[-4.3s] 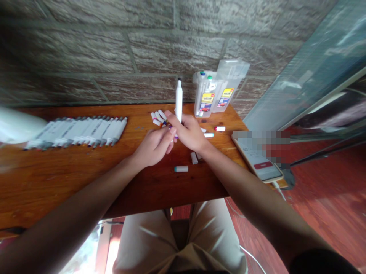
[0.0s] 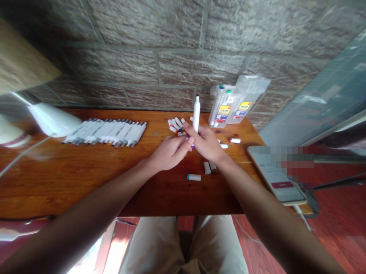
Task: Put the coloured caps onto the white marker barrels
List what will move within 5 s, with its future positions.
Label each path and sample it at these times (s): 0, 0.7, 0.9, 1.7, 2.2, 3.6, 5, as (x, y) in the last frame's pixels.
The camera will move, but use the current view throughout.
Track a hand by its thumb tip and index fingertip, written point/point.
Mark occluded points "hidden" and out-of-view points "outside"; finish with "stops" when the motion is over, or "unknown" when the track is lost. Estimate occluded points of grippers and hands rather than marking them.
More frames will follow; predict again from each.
white marker with a purple cap: (196, 121) (195, 123) (196, 120) (196, 119) (196, 120) (200, 118) (210, 119)
left hand: (193, 138)/(187, 154) (194, 140)/(188, 152) (194, 140)/(188, 152) (195, 139)/(186, 153) (195, 139)/(188, 152) (194, 138)/(190, 152) (173, 113)/(173, 117)
right hand: (184, 122)/(189, 143) (183, 123)/(189, 141) (183, 123)/(188, 141) (183, 121)/(189, 142) (183, 122)/(188, 142) (192, 111)/(189, 133) (204, 104)/(198, 125)

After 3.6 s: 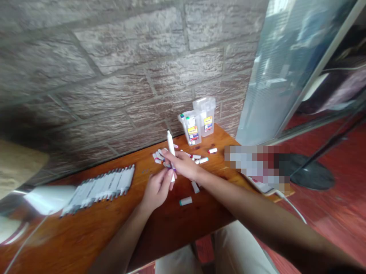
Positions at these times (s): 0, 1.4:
white marker with a purple cap: (172, 150) (181, 147)
left hand: (172, 169)/(175, 180) (149, 156)/(152, 157)
right hand: (162, 149)/(169, 165) (171, 139)/(174, 154)

